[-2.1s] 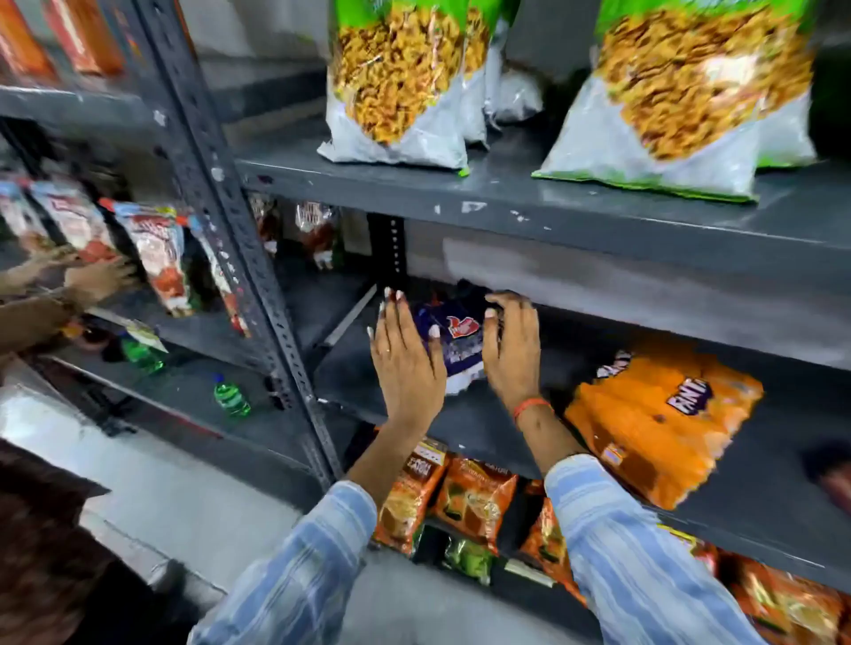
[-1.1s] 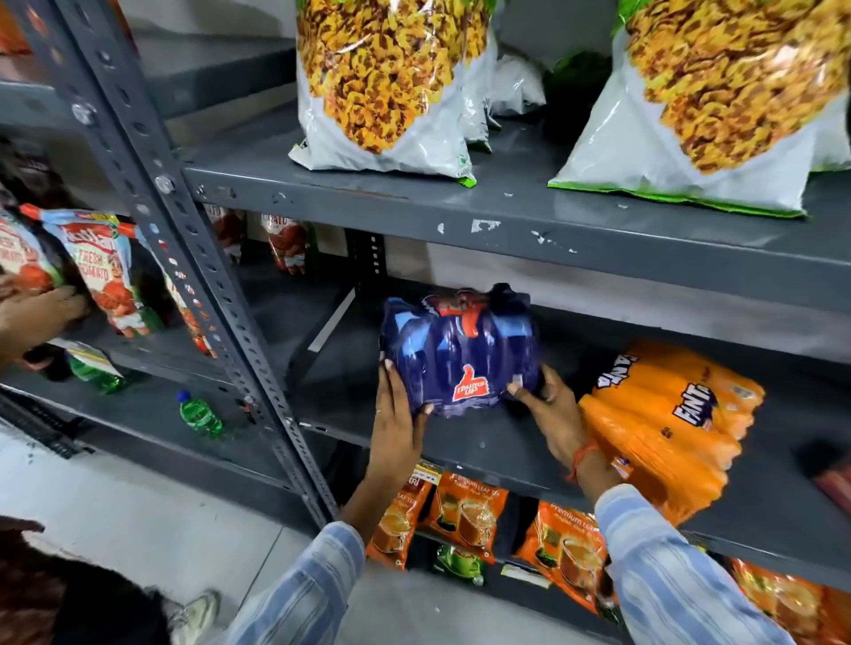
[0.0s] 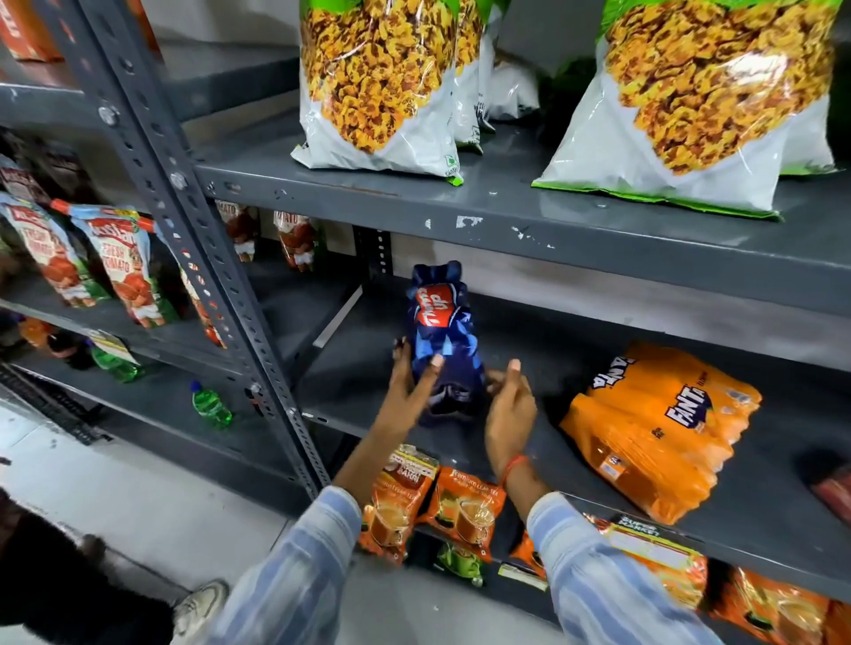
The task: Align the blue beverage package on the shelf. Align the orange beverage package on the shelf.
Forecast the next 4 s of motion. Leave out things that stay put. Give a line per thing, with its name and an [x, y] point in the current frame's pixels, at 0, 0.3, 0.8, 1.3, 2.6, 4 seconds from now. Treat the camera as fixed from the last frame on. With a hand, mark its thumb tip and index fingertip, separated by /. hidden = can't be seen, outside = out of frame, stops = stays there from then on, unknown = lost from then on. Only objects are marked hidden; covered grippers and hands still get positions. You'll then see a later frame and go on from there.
blue Thums Up bottle pack: [443, 339] [426, 330] [415, 342] [402, 352] [356, 361] [356, 361]
orange Fanta bottle pack: [662, 426] [662, 426] [662, 426] [662, 426] [662, 426] [686, 409]
left hand: [445, 355]/[400, 335] [446, 369]/[360, 355] [382, 374]/[352, 350] [342, 363]/[325, 344] [510, 397]/[463, 345] [661, 447]/[604, 392]
right hand: [511, 367]/[480, 378] [483, 371]/[439, 381] [504, 314]/[503, 318] [471, 330]/[448, 339] [552, 338]/[560, 316] [753, 446]/[753, 432]

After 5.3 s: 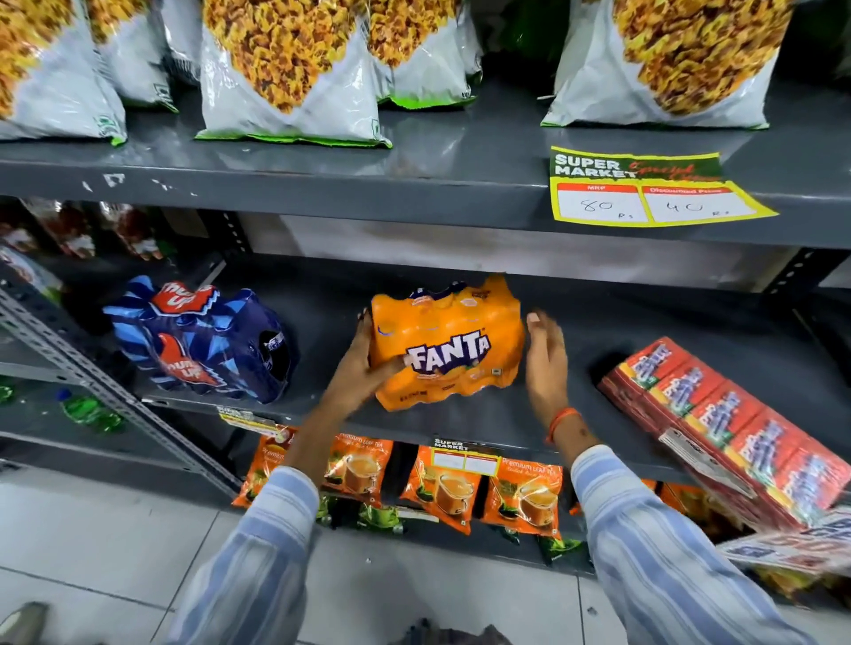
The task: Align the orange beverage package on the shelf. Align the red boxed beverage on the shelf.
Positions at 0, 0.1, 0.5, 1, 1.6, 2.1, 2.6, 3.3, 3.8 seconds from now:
orange Fanta bottle pack: [447, 343] [442, 347] [443, 363] stops
red shrink-wrapped juice box pack: [725, 432] [725, 432] [725, 432] [725, 432] [651, 412] [644, 413] [690, 379] [679, 376] [699, 387]
left hand: [420, 355]/[375, 315] [405, 351]/[374, 323] [389, 370]/[371, 342] [471, 384]/[410, 328] [724, 474]/[657, 450] [803, 468]/[698, 445] [785, 426]/[749, 366] [666, 440]/[696, 395] [782, 401]/[732, 366]
right hand: [532, 319]/[526, 313] [520, 306]/[512, 309] [521, 324]/[504, 327] [566, 343]/[570, 326] [781, 432]/[768, 419] [774, 434]/[759, 417] [766, 433]/[745, 430] [815, 387]/[825, 386] outside/[849, 435]

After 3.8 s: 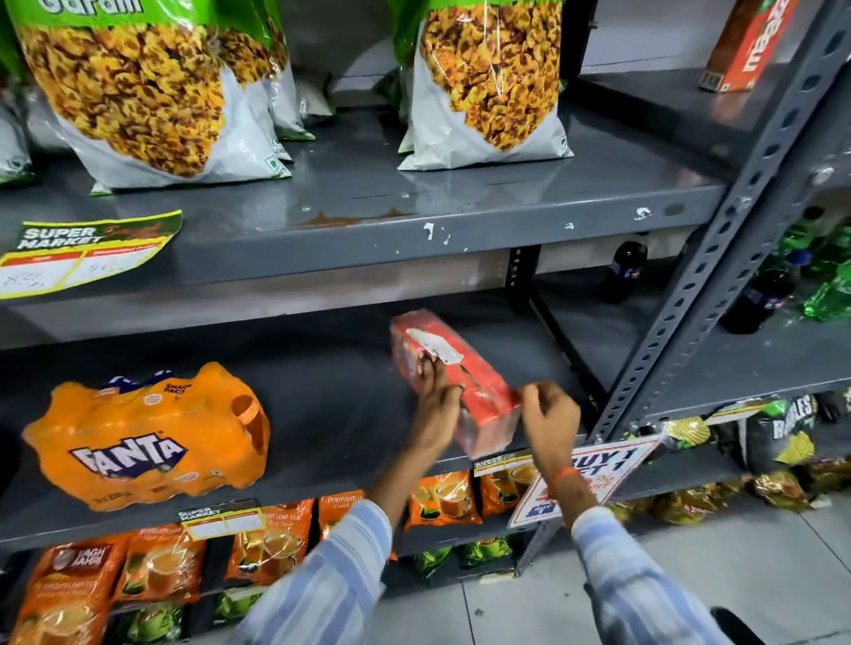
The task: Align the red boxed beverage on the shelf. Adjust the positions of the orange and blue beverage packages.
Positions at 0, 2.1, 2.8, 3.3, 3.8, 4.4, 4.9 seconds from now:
blue Thums Up bottle pack: outside outside outside outside outside outside [40, 449]
orange Fanta bottle pack: [149, 439] [149, 439] [149, 439] [159, 433] [186, 432] [207, 429] [207, 429]
red shrink-wrapped juice box pack: [455, 380] [468, 410] [482, 409] stops
left hand: [462, 382]/[441, 360] [392, 440]/[376, 413] [327, 416]/[263, 377] [49, 455]/[43, 425] [87, 449]/[84, 422] outside outside
right hand: [526, 386]/[516, 396] [532, 395]/[531, 399] [389, 386]/[427, 354] [187, 420]/[230, 388] [194, 423]/[244, 392] [29, 418]/[73, 371] outside

